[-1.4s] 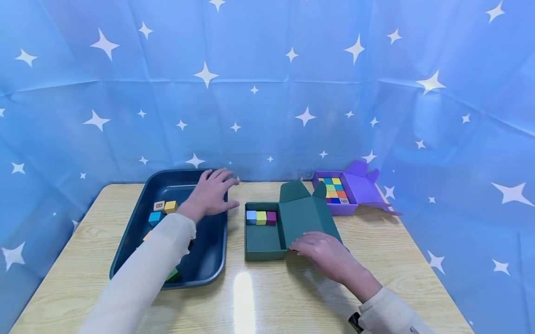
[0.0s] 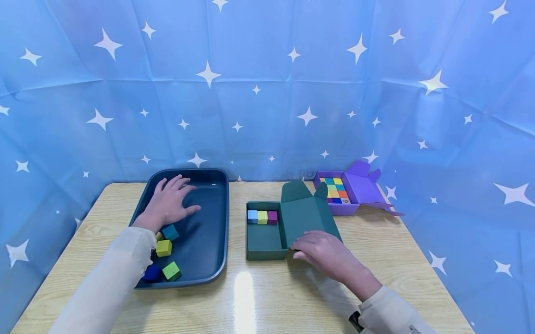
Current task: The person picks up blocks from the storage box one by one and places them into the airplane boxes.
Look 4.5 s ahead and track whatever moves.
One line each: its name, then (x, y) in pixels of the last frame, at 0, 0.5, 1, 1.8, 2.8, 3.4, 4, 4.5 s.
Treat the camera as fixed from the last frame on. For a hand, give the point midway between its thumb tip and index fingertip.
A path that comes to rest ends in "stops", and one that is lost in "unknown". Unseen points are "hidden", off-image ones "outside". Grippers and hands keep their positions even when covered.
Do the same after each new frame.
orange block: (173, 206) (173, 206) (173, 206) (173, 206) (196, 195) (241, 206) (255, 220) (254, 226)
left hand: (203, 198) (188, 201) (180, 205) (178, 206) (204, 196) (248, 207) (264, 224) (262, 230)

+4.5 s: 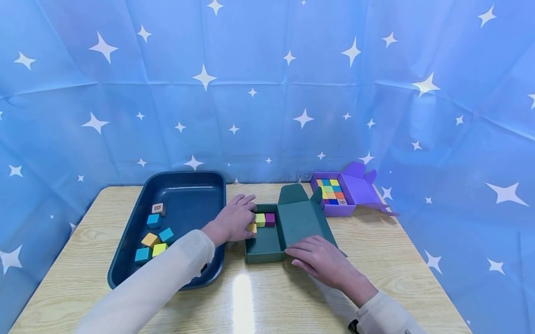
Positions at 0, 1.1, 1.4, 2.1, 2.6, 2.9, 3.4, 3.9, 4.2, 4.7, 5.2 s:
teal block: (166, 236) (166, 236) (166, 236) (166, 236) (166, 236) (168, 235) (167, 229) (181, 215) (201, 209) (237, 211) (260, 218)
left hand: (260, 231) (258, 222) (256, 215) (181, 215) (175, 232) (174, 237) (173, 232) (187, 218) (207, 211) (244, 209) (267, 219)

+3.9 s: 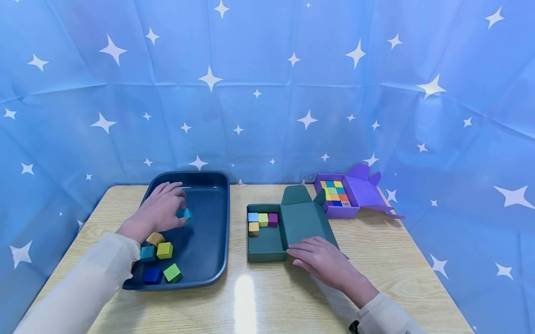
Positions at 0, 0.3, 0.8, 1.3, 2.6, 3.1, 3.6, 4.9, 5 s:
teal block: (186, 214) (205, 209) (241, 211) (263, 218) (266, 229) stops
left hand: (191, 217) (211, 211) (248, 209) (270, 219) (273, 226) (271, 224) (249, 210) (181, 205) (176, 206)
right hand: (297, 259) (297, 259) (297, 259) (297, 259) (297, 259) (297, 259) (298, 259) (317, 244) (318, 243)

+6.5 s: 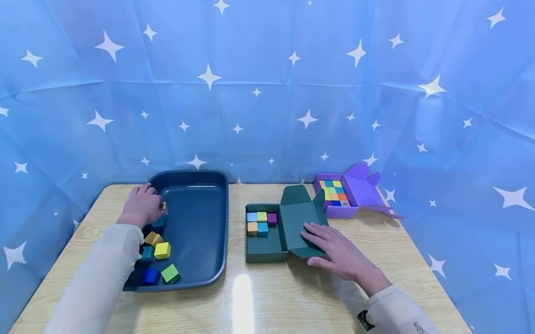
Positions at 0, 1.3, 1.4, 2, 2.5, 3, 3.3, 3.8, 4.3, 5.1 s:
wooden block with printed symbol: (163, 207) (174, 202) (179, 202) (228, 201) (262, 213) (275, 224) (274, 226) (274, 229) stops
left hand: (169, 209) (177, 202) (182, 203) (232, 200) (266, 213) (278, 225) (279, 227) (280, 225) (280, 228) (224, 200)

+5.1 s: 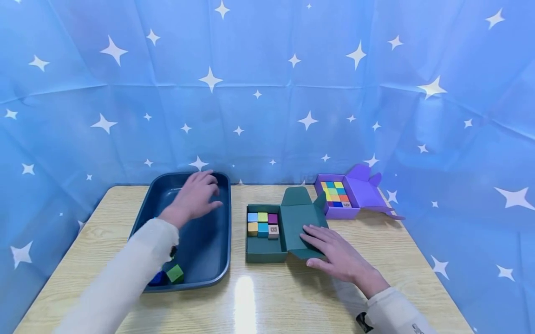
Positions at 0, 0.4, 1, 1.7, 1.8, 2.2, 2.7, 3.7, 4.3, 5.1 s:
teal block: (158, 223) (158, 223) (158, 223) (158, 222) (158, 222) (158, 215) (172, 203) (241, 218) (256, 233) (254, 237)
left hand: (225, 201) (178, 205) (162, 220) (163, 223) (163, 223) (163, 216) (175, 206) (246, 220) (262, 234) (259, 234)

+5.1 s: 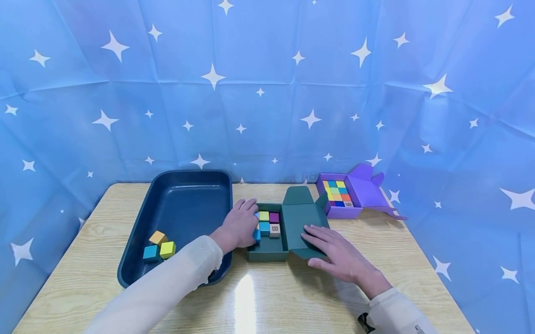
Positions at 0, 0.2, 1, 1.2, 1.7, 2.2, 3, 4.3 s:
orange block: (158, 238) (158, 238) (158, 238) (158, 238) (158, 238) (158, 238) (159, 239) (168, 221)
left hand: (261, 234) (261, 231) (253, 217) (235, 208) (194, 209) (167, 229) (163, 240) (172, 223)

